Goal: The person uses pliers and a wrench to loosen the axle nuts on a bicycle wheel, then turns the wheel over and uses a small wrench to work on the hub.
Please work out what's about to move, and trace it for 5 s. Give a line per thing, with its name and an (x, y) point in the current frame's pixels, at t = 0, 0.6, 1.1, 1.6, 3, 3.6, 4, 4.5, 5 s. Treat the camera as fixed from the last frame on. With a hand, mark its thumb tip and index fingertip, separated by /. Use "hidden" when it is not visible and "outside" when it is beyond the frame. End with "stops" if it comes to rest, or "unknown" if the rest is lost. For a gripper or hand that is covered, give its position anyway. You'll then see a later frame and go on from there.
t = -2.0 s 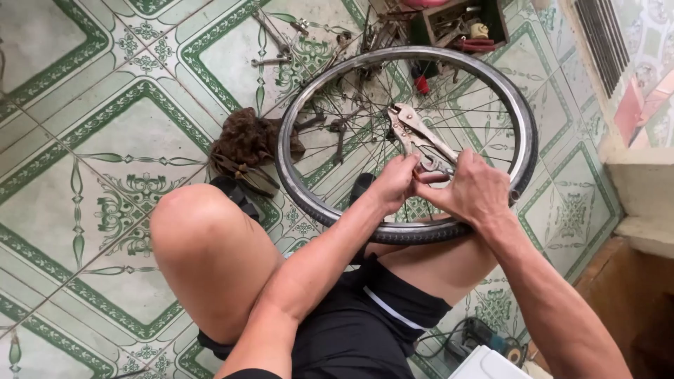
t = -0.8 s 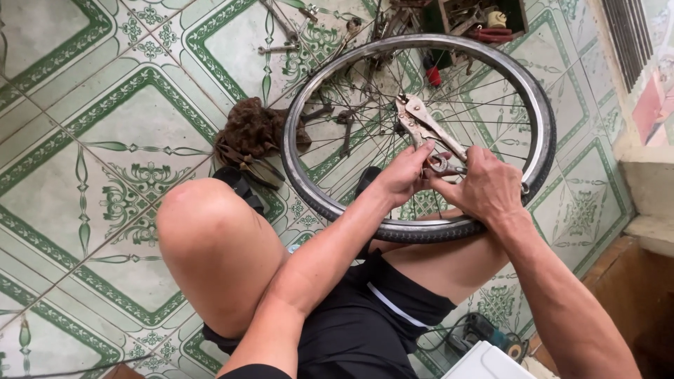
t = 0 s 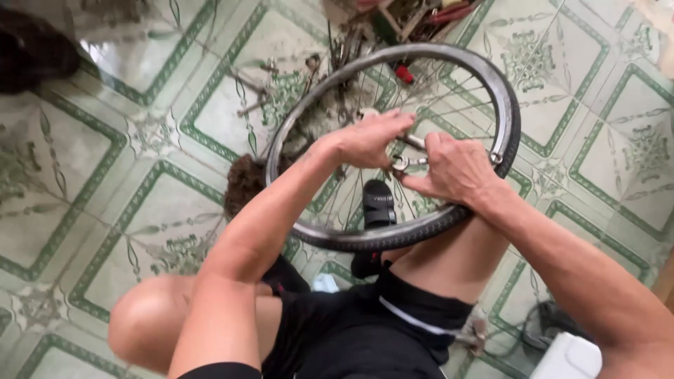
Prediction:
bicycle wheel with black tire: (392, 145) (383, 137) (385, 125) (382, 129) (421, 166) (338, 164) (324, 160) (282, 155) (299, 145)
silver locking pliers: (385, 128) (368, 129) (362, 129) (358, 124) (370, 128) (281, 146) (267, 143) (219, 123) (246, 124)
steel combination wrench: (434, 161) (429, 165) (432, 169) (424, 159) (499, 122) (360, 169) (348, 160) (321, 191) (349, 166)
left hand: (387, 168)/(402, 133) (381, 169)/(410, 149) (386, 174)/(408, 142) (386, 170)/(410, 123) (381, 166)/(375, 89) (302, 165)/(274, 100) (295, 166)/(265, 95) (255, 138)/(230, 99) (279, 128)/(255, 87)
right hand: (404, 177)/(438, 154) (401, 188)/(427, 152) (413, 187)/(423, 149) (398, 182)/(418, 145) (468, 136)/(487, 95) (360, 179)/(372, 111) (337, 174)/(346, 113) (306, 212)/(312, 138) (319, 200)/(325, 134)

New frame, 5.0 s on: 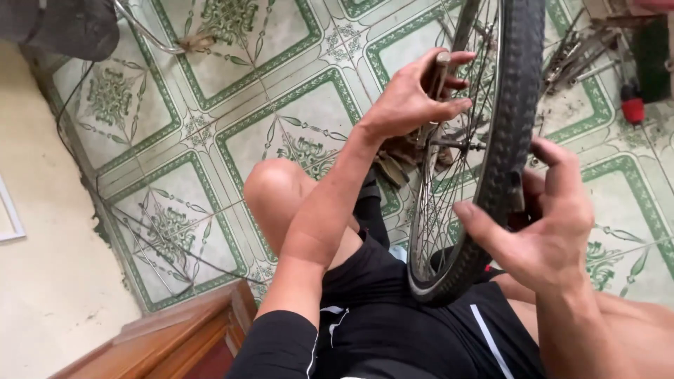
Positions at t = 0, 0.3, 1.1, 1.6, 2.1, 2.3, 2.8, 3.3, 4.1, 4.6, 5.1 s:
bicycle wheel with black tire: (476, 137) (456, 140) (436, 144) (440, 148) stops
silver locking pliers: (436, 89) (417, 91) (417, 89) (417, 88) (421, 88) (422, 88) (422, 88) hidden hidden (423, 94) (419, 81)
steel combination wrench: (519, 189) (542, 186) (473, 188) (467, 184) (467, 183) (467, 183) (465, 186) (457, 190) (443, 174) (475, 199) (469, 196)
left hand: (467, 108)/(469, 54) (440, 113)/(445, 62) (440, 123)/(439, 72) (437, 124)/(443, 87) (443, 123)/(445, 84) (444, 126)/(446, 85) (447, 126)/(452, 79) (449, 127)/(451, 76) (445, 120)/(450, 80) (437, 118)/(445, 86) (441, 118)/(448, 63)
right hand: (460, 203)/(515, 140) (531, 214)/(544, 160) (470, 201)/(472, 189) (464, 196)/(467, 194) (463, 194)/(466, 190) (462, 195)/(466, 188) (460, 195)/(465, 187) (450, 188)/(459, 189) (440, 174)/(442, 176) (469, 216)/(473, 222) (466, 207)/(470, 213)

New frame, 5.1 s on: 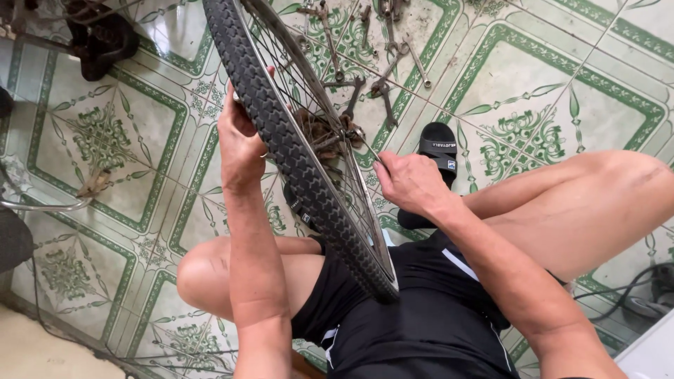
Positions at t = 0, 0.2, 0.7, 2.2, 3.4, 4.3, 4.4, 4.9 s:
left hand: (278, 120)/(257, 69) (280, 120)/(262, 75) (278, 120)/(262, 80) (276, 117)/(274, 87) (273, 117)/(264, 71) (275, 115)/(264, 78) stops
right hand: (376, 165)/(386, 166) (374, 165)/(384, 165) (372, 166)/(379, 165) (366, 156)/(375, 161) (384, 170)/(390, 165) (376, 172)/(382, 169) (373, 170)/(380, 169) (369, 153)/(373, 151)

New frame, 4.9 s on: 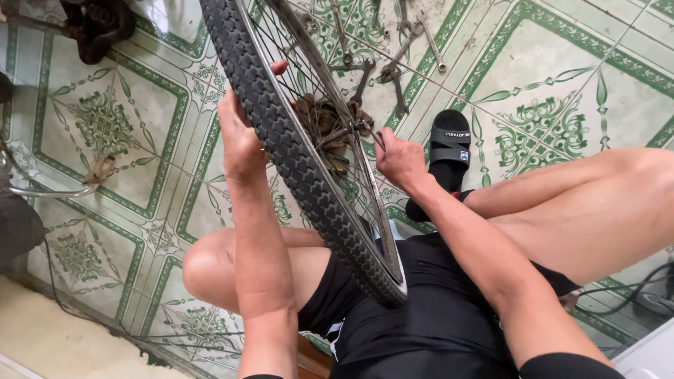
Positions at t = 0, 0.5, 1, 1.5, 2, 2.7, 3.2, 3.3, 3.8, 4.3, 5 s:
steel combination wrench: (378, 139) (365, 130) (402, 143) (384, 149) (381, 149) (374, 141) (364, 125) (360, 119) (387, 134) (383, 148) (376, 141)
left hand: (279, 110)/(271, 66) (278, 112)/(268, 71) (271, 107)/(271, 71) (274, 97)/(268, 54) (274, 97)/(268, 53) (273, 93)/(269, 54) (274, 99)/(270, 58) (272, 96)/(269, 56) (271, 100)/(267, 53) (271, 98)/(266, 52) (268, 94)/(262, 52)
right hand: (377, 141)/(382, 139) (361, 129)/(360, 120) (394, 161)/(402, 149) (383, 162)/(388, 153) (380, 159)/(386, 151) (376, 154)/(382, 153) (360, 126)/(365, 123) (358, 124)/(358, 114) (386, 153)/(393, 146) (384, 160)/(392, 155) (379, 156)/(387, 154)

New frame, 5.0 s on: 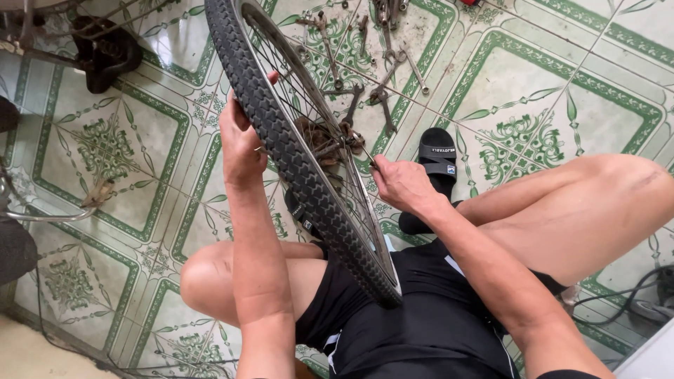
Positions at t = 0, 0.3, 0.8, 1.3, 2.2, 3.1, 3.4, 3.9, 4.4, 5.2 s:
steel combination wrench: (370, 158) (368, 156) (364, 148) (370, 147) (372, 162) (361, 146) (353, 131) (379, 157) (373, 157) (364, 152)
left hand: (270, 113)/(264, 77) (268, 114)/(263, 81) (270, 116)/(270, 83) (268, 122)/(268, 80) (270, 121)/(270, 78) (267, 107)/(274, 78) (267, 109)/(273, 79) (263, 116)/(261, 79) (259, 111)/(267, 78) (254, 105)/(269, 78)
right hand: (373, 172)/(381, 170) (371, 169)/(378, 168) (365, 155)/(370, 154) (373, 152)/(371, 144) (376, 175)/(383, 170) (367, 154)/(366, 147) (360, 143)/(348, 120) (382, 178)/(387, 167) (377, 172)/(382, 166) (370, 164)/(372, 160)

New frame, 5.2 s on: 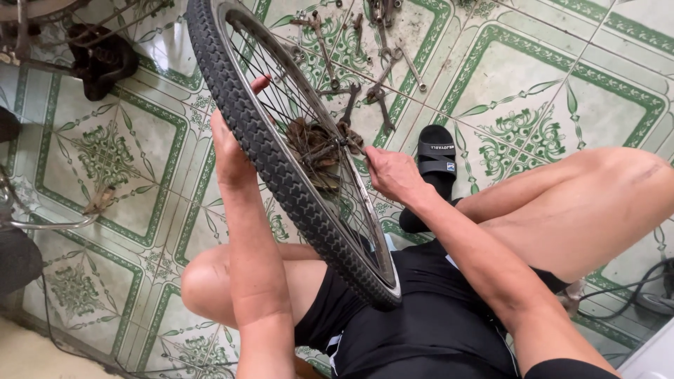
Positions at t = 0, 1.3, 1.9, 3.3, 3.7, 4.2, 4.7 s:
bicycle wheel with black tire: (295, 147) (297, 150) (297, 149) (296, 158) (327, 149) (299, 149) (304, 156)
silver locking pliers: hidden hidden hidden hidden (258, 127) (239, 111) hidden
steel combination wrench: (361, 149) (372, 158) (372, 158) (346, 133) (396, 150) (381, 164) (372, 156)
left hand: (246, 105)/(261, 79) (251, 110)/(257, 81) (255, 109)/(258, 79) (246, 115)/(259, 85) (260, 112)/(252, 92) (250, 116)/(252, 79) (252, 108)/(262, 81)
right hand: (367, 161)/(370, 157) (378, 174)/(380, 166) (378, 173)/(382, 168) (357, 142)/(345, 124) (389, 156)/(393, 147) (380, 175)/(380, 162) (374, 168)/(372, 157)

